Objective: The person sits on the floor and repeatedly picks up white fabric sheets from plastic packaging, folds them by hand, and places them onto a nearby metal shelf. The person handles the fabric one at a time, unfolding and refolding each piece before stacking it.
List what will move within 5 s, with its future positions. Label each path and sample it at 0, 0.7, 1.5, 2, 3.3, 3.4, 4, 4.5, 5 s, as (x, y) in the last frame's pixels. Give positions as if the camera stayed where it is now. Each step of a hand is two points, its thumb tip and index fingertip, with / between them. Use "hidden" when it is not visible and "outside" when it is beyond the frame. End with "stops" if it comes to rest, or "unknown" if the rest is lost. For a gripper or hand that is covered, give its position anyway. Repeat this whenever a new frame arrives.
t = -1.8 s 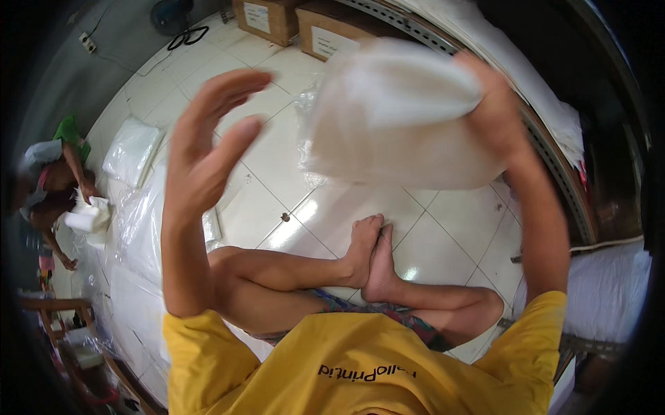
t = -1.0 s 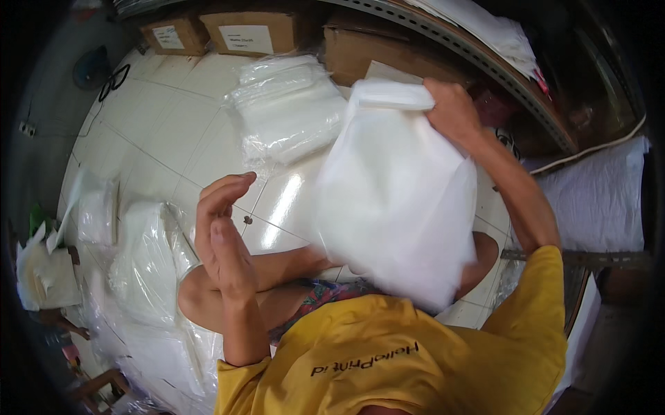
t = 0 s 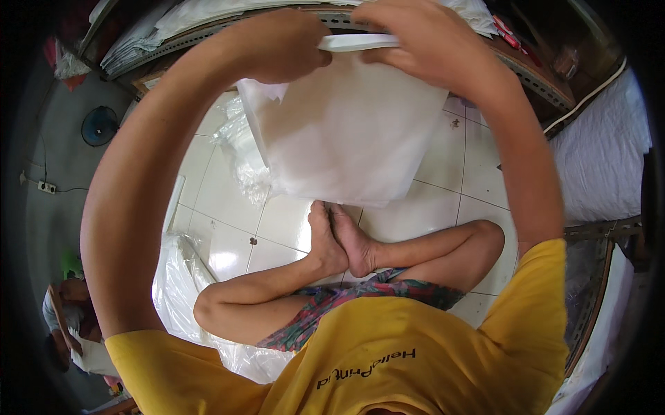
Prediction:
bunch of white fabric sheets: (343, 127) (351, 83) (378, 121) (416, 136) (396, 166) (400, 171) (398, 185) (406, 176) (391, 192)
left hand: (321, 60)/(310, 51) outside (343, 40)/(334, 47) (387, 62)/(399, 58) (332, 159)/(331, 164) (340, 167)/(339, 172) (356, 175)/(352, 174) (366, 175)/(363, 177) (306, 204)/(325, 198)
right hand: (380, 48)/(384, 26) (428, 133)/(400, 120) (444, 156)/(415, 142) (440, 157)/(414, 144) (459, 145)/(450, 147) (459, 145)/(452, 147) (439, 171)/(457, 161) (451, 151)/(453, 144) (418, 174)/(417, 160)

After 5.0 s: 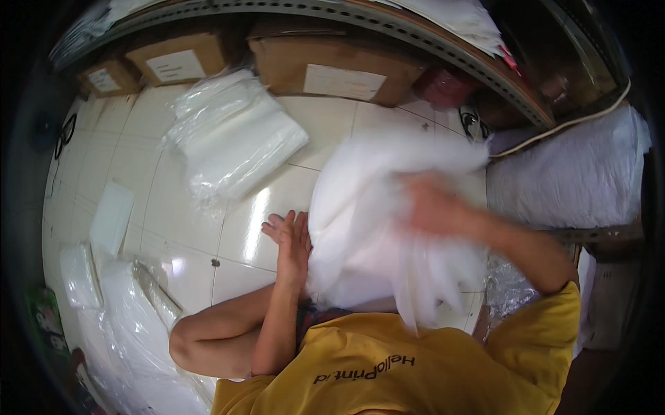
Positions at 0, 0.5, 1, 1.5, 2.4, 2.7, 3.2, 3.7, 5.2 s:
bunch of white fabric sheets: (379, 213) (406, 210) (448, 192) (379, 186) (388, 140) (393, 138) (382, 146) (417, 19) outside
left hand: (279, 226)/(293, 212) (258, 244)/(297, 211) (335, 198)/(350, 185) (323, 182)/(319, 176) (341, 173)/(333, 165) (324, 156)/(322, 158) (310, 157)/(306, 154) outside (349, 7)/outside
right hand: (410, 194)/(408, 178) (477, 172)/(465, 141) (542, 134)/(528, 96) (428, 163)/(421, 158) (416, 173)/(445, 155) (425, 162)/(435, 156) (431, 153)/(435, 145) outside (430, 33)/outside

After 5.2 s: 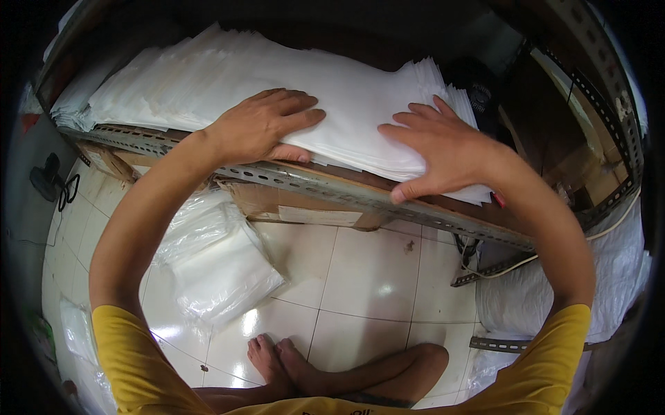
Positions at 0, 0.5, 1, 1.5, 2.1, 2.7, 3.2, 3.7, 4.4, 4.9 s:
bunch of white fabric sheets: (353, 116) (342, 112) (380, 127) stops
clear plastic wrapper: (220, 270) (220, 270) (221, 274) (241, 294) (259, 296) (315, 303) (339, 317) (333, 312) (324, 320) (333, 310)
large stack of folded white sheets: (222, 268) (222, 268) (221, 273) (246, 291) (262, 291) (320, 299) (343, 299) stops
left hand: (304, 170)/(316, 113) (301, 169)/(303, 112) (223, 310)/(223, 295) (278, 335)/(277, 326) (289, 343)/(288, 335) (257, 298)/(245, 276) (277, 334)/(281, 332) (293, 328)/(293, 330) (248, 307)/(245, 309) (299, 307)/(269, 279)
right hand: (402, 195)/(392, 128) (410, 181)/(399, 127) (274, 290)/(279, 285) (306, 291)/(307, 292) (322, 312)/(320, 315) (396, 297)/(394, 298) (301, 318)/(304, 306) (289, 319)/(289, 323) (297, 335)/(302, 343) (338, 321)/(335, 309)

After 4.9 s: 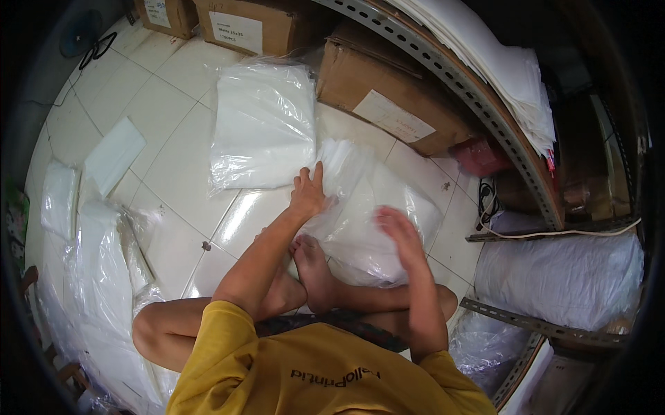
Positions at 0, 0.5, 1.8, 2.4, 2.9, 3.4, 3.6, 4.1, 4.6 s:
clear plastic wrapper: (374, 213) (382, 215) (210, 395) hidden hidden hidden hidden hidden hidden
large stack of folded white sheets: (376, 205) (376, 205) (376, 205) (361, 211) (364, 202) (366, 207) stops
left hand: (339, 200)/(316, 163) (324, 203)/(320, 164) outside/(175, 409) (138, 414)/(130, 413) (357, 228)/(364, 217) (317, 200)/(318, 182) (325, 198)/(323, 172) (314, 202)/(312, 177) (319, 211)/(306, 189)
right hand: (388, 220)/(383, 209) (452, 233)/(449, 233) (347, 155)/(336, 150) (427, 213)/(448, 211) (410, 218)/(440, 211) (325, 204)/(336, 191) (331, 199)/(340, 189) (315, 184)/(335, 184) (310, 184)/(338, 172)

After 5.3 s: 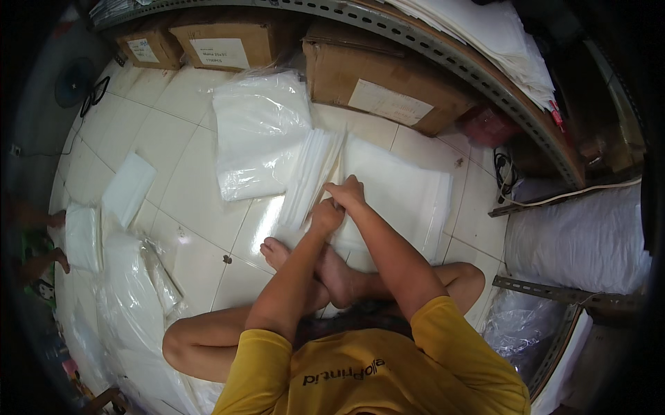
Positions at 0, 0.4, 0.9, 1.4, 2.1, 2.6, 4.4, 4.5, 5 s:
bunch of white fabric sheets: (393, 199) (408, 199) (478, 221) (348, 275) (391, 316) (427, 239) (230, 333) (237, 329) (270, 330)
left hand: (344, 207)/(337, 205) (377, 227)/(377, 228) (334, 227)/(342, 217) (152, 273)/(161, 258) (283, 404)/(259, 371) (426, 269)/(405, 189) (137, 405)/(158, 365) (132, 393)/(156, 353) (150, 376)/(173, 348)
right hand: (327, 186)/(350, 183) (367, 199)/(371, 199) (508, 205)/(515, 193) (387, 234)/(385, 221) (445, 180)/(437, 165) (438, 182)/(428, 169) (329, 243)/(294, 235) (337, 232)/(304, 222) (361, 268)/(335, 245)

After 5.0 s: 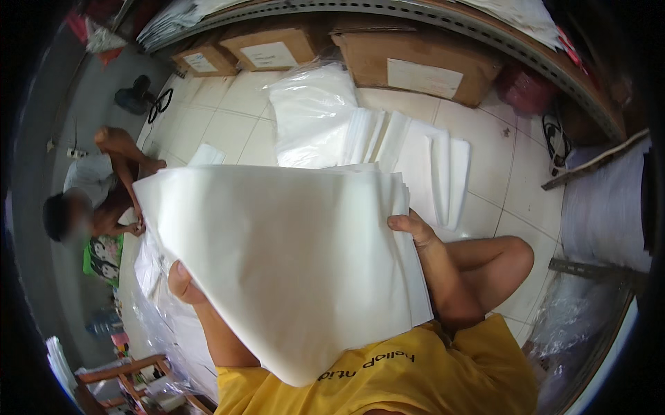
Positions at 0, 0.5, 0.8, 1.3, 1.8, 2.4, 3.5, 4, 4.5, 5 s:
bunch of white fabric sheets: (291, 257) (366, 210) (444, 181) (418, 196) (512, 193) (475, 192) (521, 160) (462, 150) (448, 174) (452, 194)
left hand: (174, 267)/(198, 238) (280, 224)/(287, 206) (355, 211)/(361, 199) (356, 227)/(355, 201) (415, 177)/(428, 173) (407, 176)/(412, 168) (526, 152)/(507, 131) (487, 136)/(447, 95) (431, 109)/(415, 103) (417, 172)/(412, 177)
right hand: (392, 220)/(374, 204) (470, 155)/(469, 124) (488, 172)/(486, 113) (490, 142)/(485, 115) (587, 86)/(564, 10) (559, 177)/(554, 167) (507, 180)/(486, 177) (504, 188)/(471, 174) (498, 195)/(481, 194) (505, 186)/(516, 178)

